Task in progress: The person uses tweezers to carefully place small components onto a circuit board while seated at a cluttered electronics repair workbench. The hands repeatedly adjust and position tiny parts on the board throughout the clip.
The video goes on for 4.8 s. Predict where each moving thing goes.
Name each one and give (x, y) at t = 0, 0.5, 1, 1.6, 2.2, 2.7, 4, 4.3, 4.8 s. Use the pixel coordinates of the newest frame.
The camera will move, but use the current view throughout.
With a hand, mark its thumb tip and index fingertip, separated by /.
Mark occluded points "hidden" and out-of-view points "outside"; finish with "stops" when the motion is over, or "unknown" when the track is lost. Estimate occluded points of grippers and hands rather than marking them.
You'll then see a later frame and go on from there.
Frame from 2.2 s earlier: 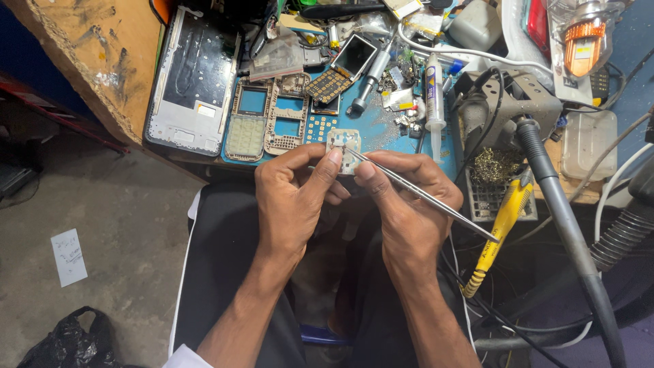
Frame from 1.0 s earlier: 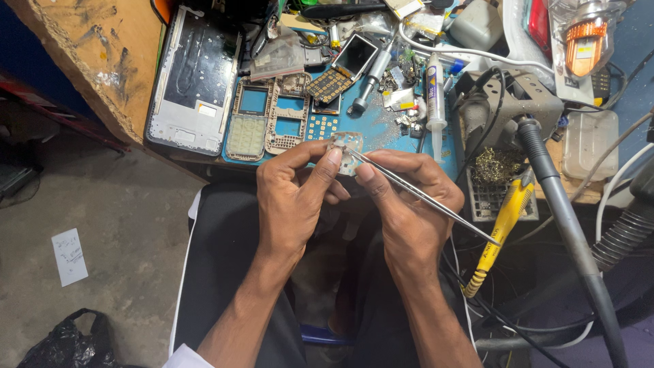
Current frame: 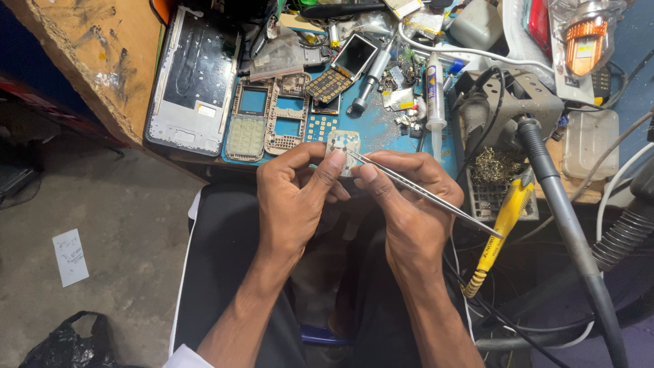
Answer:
long metal tweezers: (424, 193) (424, 195) (424, 195) (424, 196) (425, 197) (425, 196) (422, 204) stops

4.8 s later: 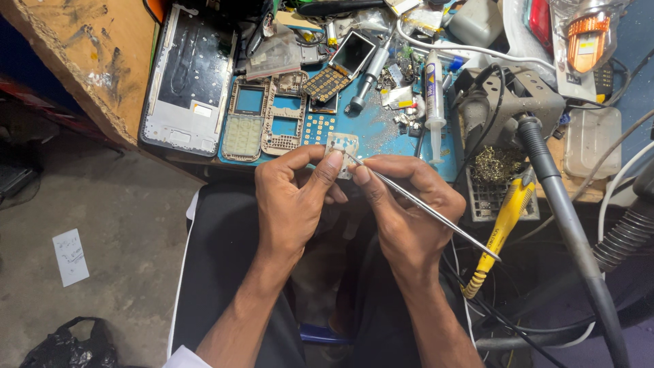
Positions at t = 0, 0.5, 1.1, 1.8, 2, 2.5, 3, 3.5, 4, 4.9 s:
long metal tweezers: (422, 205) (422, 204) (421, 207) (433, 203) (424, 200) (408, 199) (424, 203) (451, 138) (438, 149) (427, 149)
small white keypad membrane sheet: (343, 154) (343, 156) (343, 156) (325, 149) (323, 150) (323, 150) (324, 140) (337, 125) (363, 115) (313, 103)
left hand: (342, 155)/(345, 156) (342, 156)/(345, 157) (343, 156)/(346, 160) (323, 148)/(329, 152) (320, 147)/(327, 153) (321, 148)/(326, 154) (322, 142)/(328, 147) (332, 128)/(332, 134) (362, 115)/(359, 110) (305, 102)/(310, 106)
right hand: (362, 171)/(368, 163) (361, 172)/(369, 161) (361, 171)/(368, 162) (369, 168)/(375, 162) (365, 169)/(370, 165) (351, 170)/(363, 161) (363, 163)/(374, 150) (380, 90)/(394, 87) (384, 113)/(394, 103) (367, 118)/(378, 105)

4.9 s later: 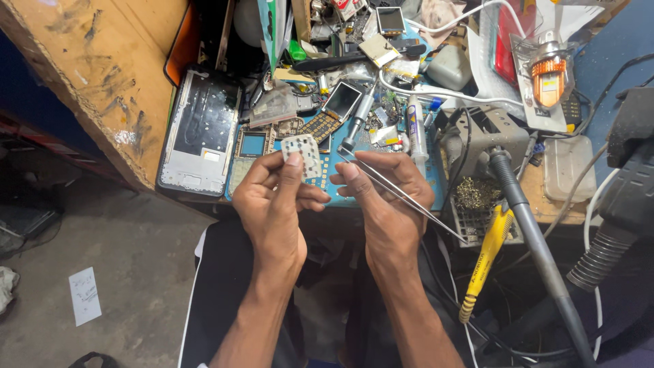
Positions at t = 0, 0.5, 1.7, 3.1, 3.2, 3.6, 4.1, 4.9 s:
long metal tweezers: (402, 193) (409, 199) (425, 201) (411, 197) stops
small white keypad membrane sheet: (301, 155) (336, 168) (333, 167) (338, 180) stops
left hand: (294, 156)/(299, 157) (333, 169)/(334, 162) (327, 170)/(328, 160) (331, 171)/(333, 162) (330, 173)/(334, 164) (330, 172)/(335, 165) (332, 171)/(333, 168) (328, 173)/(329, 167)
right hand: (347, 169)/(357, 156) (355, 170)/(369, 156) (370, 167)/(379, 159) (356, 182)/(362, 168) (356, 182)/(362, 168) (357, 181)/(360, 169) stops

